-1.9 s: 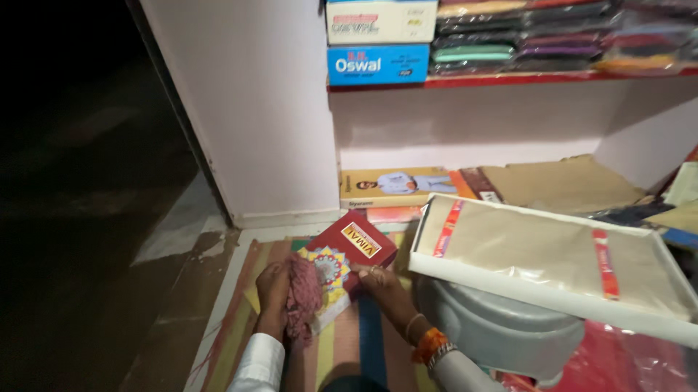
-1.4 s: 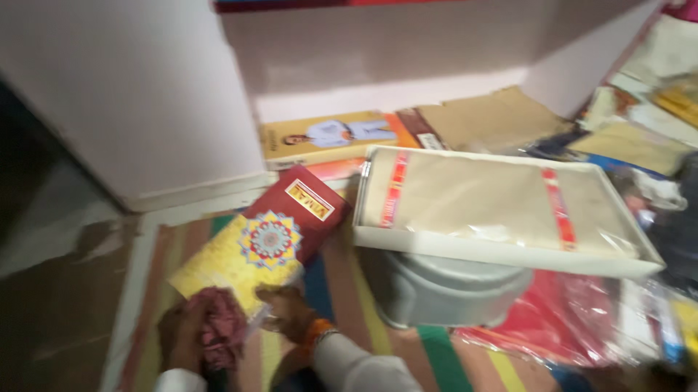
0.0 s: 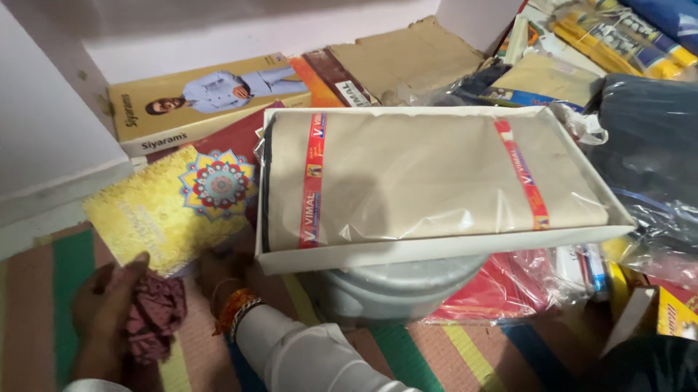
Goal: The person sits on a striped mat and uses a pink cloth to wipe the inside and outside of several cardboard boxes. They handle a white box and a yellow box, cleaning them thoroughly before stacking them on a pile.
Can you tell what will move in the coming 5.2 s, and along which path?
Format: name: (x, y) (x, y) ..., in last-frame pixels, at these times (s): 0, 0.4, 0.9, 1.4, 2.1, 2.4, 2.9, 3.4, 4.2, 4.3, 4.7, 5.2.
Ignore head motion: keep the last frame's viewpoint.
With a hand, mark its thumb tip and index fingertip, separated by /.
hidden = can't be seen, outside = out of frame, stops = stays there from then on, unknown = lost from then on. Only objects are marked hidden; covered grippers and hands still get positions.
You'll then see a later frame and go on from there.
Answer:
pink patterned cloth: (155, 314) (143, 301) outside outside outside (182, 279) (210, 246) (237, 268) (241, 254) (245, 251) (254, 332) (205, 170)
maroon and yellow Vimal box lid: (196, 191) (169, 185) outside hidden outside (473, 107) (473, 148) (456, 177) (439, 185) (440, 185) (457, 180) (302, 47)
left hand: (145, 263)/(118, 266) (138, 256)/(118, 257) outside unknown
right hand: (204, 239)/(203, 247) (238, 263)/(206, 258) (22, 258)/(104, 205) unknown

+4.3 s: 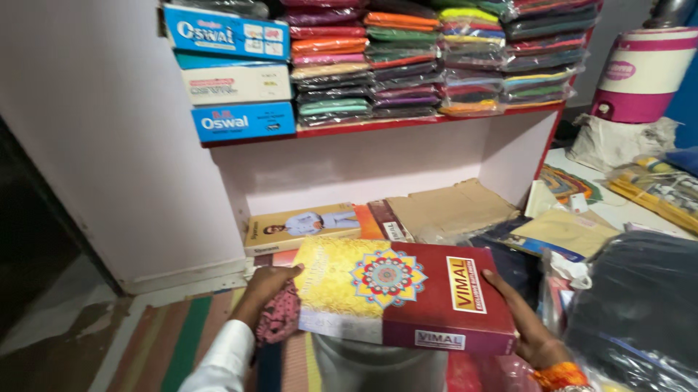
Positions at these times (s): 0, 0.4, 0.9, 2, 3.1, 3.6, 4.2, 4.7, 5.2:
pink patterned cloth: (279, 314) (262, 340) (273, 266) (239, 256) (241, 261) (271, 262) (272, 250) (376, 327) (441, 326)
maroon and yellow Vimal box lid: (397, 291) (395, 284) (332, 213) (309, 218) (307, 220) (303, 215) (301, 221) stops
left hand: (301, 267)/(295, 277) (291, 290)/(300, 295) (258, 234)/(263, 235) (268, 239)/(265, 224) (269, 240)/(264, 227) (272, 248)/(261, 229) (239, 244)/(261, 241) (371, 269)/(373, 266) (472, 291)/(473, 284)
right hand: (491, 282)/(472, 286) (497, 300)/(482, 298) (401, 203)/(395, 208) (353, 221)/(361, 223) (352, 231)/(362, 220) (347, 226)/(355, 219) (326, 234)/(332, 216) (419, 239)/(408, 249) (517, 257)/(486, 236)

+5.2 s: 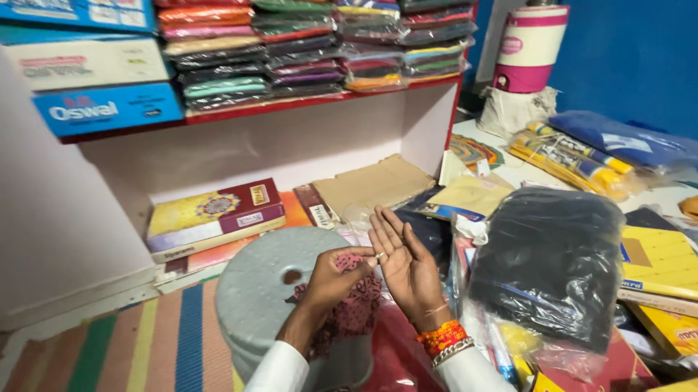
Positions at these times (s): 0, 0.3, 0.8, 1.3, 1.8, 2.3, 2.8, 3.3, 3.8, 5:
pink patterned cloth: (349, 303) (366, 287) (370, 292) (360, 272) (367, 257) (404, 246) (563, 327) outside (559, 341) (71, 305)
yellow Mistair box lid: hidden hidden outside outside outside outside outside outside (672, 328) (271, 294)
left hand: (375, 264)/(377, 256) (393, 262)/(392, 258) (385, 266)/(385, 262) (349, 234)/(351, 233) (371, 247)/(361, 223) (399, 235)/(399, 228) (527, 277)/(553, 284) (602, 350)/(609, 350) (558, 262)/(579, 274) (37, 250)/(8, 255)
right hand: (411, 225)/(385, 208) (428, 231)/(405, 215) (423, 237)/(400, 222) (385, 256)/(371, 249) (392, 261)/(396, 233) (429, 247)/(431, 226) (635, 364)/(637, 349) outside (624, 325)/(604, 310) (315, 299)/(312, 299)

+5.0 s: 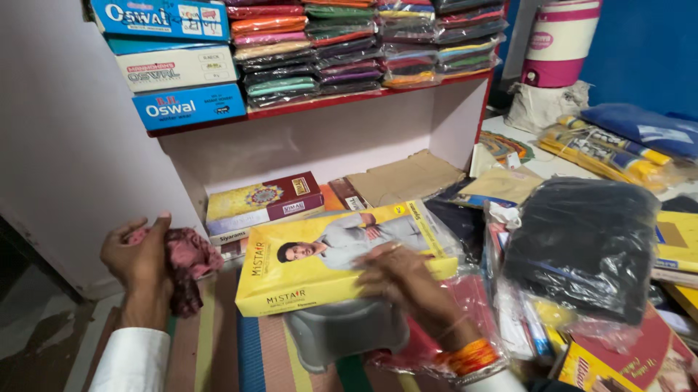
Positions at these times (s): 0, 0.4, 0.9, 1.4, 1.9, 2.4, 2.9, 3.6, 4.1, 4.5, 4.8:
pink patterned cloth: (188, 261) (253, 253) (239, 294) (139, 336) (125, 330) (260, 263) (296, 244) (305, 251) stops
yellow Mistair box lid: (344, 256) (340, 257) (349, 249) (238, 238) (195, 337) stops
white Mistair box tray: hidden hidden (369, 288) (335, 277) (345, 260) (352, 257) (352, 257) (347, 262) stops
wrapped white fabric with red bands: hidden hidden hidden (323, 245) (323, 245) (323, 245) (370, 222) (370, 235) (367, 242) stops
left hand: (166, 216)/(146, 220) (253, 228)/(238, 223) (250, 256)/(253, 259) (133, 293)/(144, 279) (93, 310)/(96, 300) (321, 244)/(312, 217) (385, 238)/(367, 214) (392, 226)/(368, 224) stops
right hand: (384, 256)/(380, 258) (430, 239)/(445, 232) (441, 225)/(430, 228) (370, 182)/(352, 192) (331, 277)/(336, 263) (337, 266)/(345, 254) (429, 226)/(439, 216) (434, 235)/(430, 232) stops

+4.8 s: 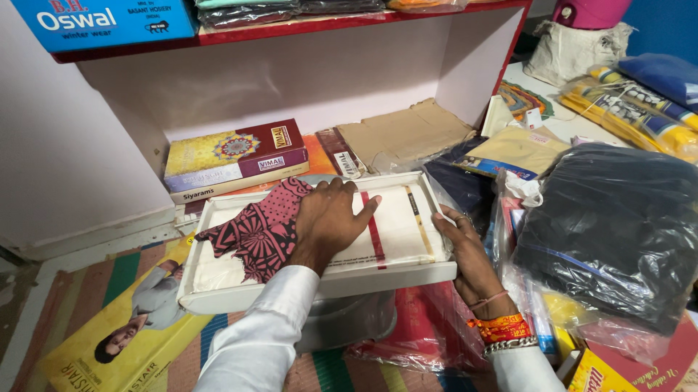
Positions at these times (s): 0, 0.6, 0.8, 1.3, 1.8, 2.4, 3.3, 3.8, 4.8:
pink patterned cloth: (260, 231) (260, 230) (258, 229) (255, 231) (254, 234) (127, 129) (7, 301) (146, 277) (308, 182)
white Mistair box tray: (318, 244) (319, 243) (317, 241) (308, 250) (312, 259) (404, 200) (379, 186) (350, 181) (328, 203)
wrapped white fabric with red bands: (338, 236) (337, 237) (336, 235) (338, 235) (359, 226) outside (133, 258) (165, 292) (165, 292)
left hand: (377, 200)/(350, 194) (378, 200)/(348, 193) (378, 200)/(349, 194) (387, 202)/(350, 193) (381, 180)/(340, 171) outside (91, 168)/(78, 187) (90, 195)/(81, 221) (325, 175)/(286, 150)
right hand: (438, 219)/(434, 210) (439, 219)/(434, 209) (439, 219)/(434, 209) (456, 206)/(431, 205) (444, 217)/(437, 194) (516, 210)/(531, 174) (477, 213)/(470, 183) (443, 214)/(438, 190) (422, 236)/(426, 178)

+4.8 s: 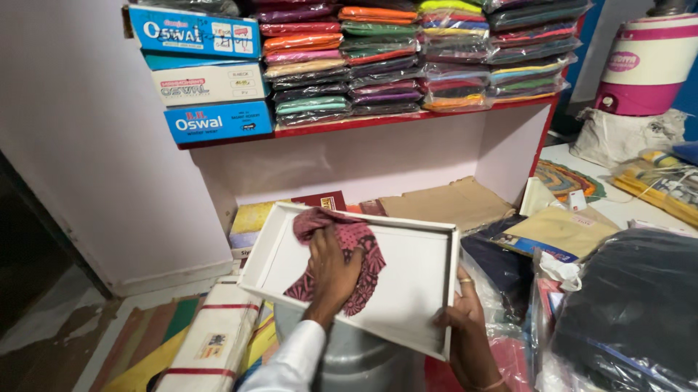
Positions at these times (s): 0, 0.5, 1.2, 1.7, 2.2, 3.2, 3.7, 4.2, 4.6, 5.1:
pink patterned cloth: (344, 256) (376, 268) (443, 313) (361, 262) (373, 320) (343, 284) (335, 308) (391, 293) (422, 307) (377, 324)
white Mistair box tray: (358, 278) (341, 284) (393, 252) (378, 253) (369, 259) (368, 260) (370, 258) (403, 227) (440, 221) (413, 194)
left hand: (358, 251)/(328, 228) (372, 269)/(356, 245) (444, 339)/(446, 332) (353, 288)/(360, 273) (383, 319)/(385, 299) (351, 302)/(357, 299) (347, 321)/(339, 288) (387, 301)/(392, 274) (423, 306)/(423, 283) (375, 306)/(374, 286)
right hand: (437, 316)/(445, 263) (443, 313)/(443, 263) (461, 289)/(474, 259) (447, 295)/(462, 263) (443, 293)/(462, 265) (442, 285)/(457, 255) (445, 280)/(451, 259) (438, 276)/(433, 265) (466, 278)/(433, 265) (446, 236)/(438, 230)

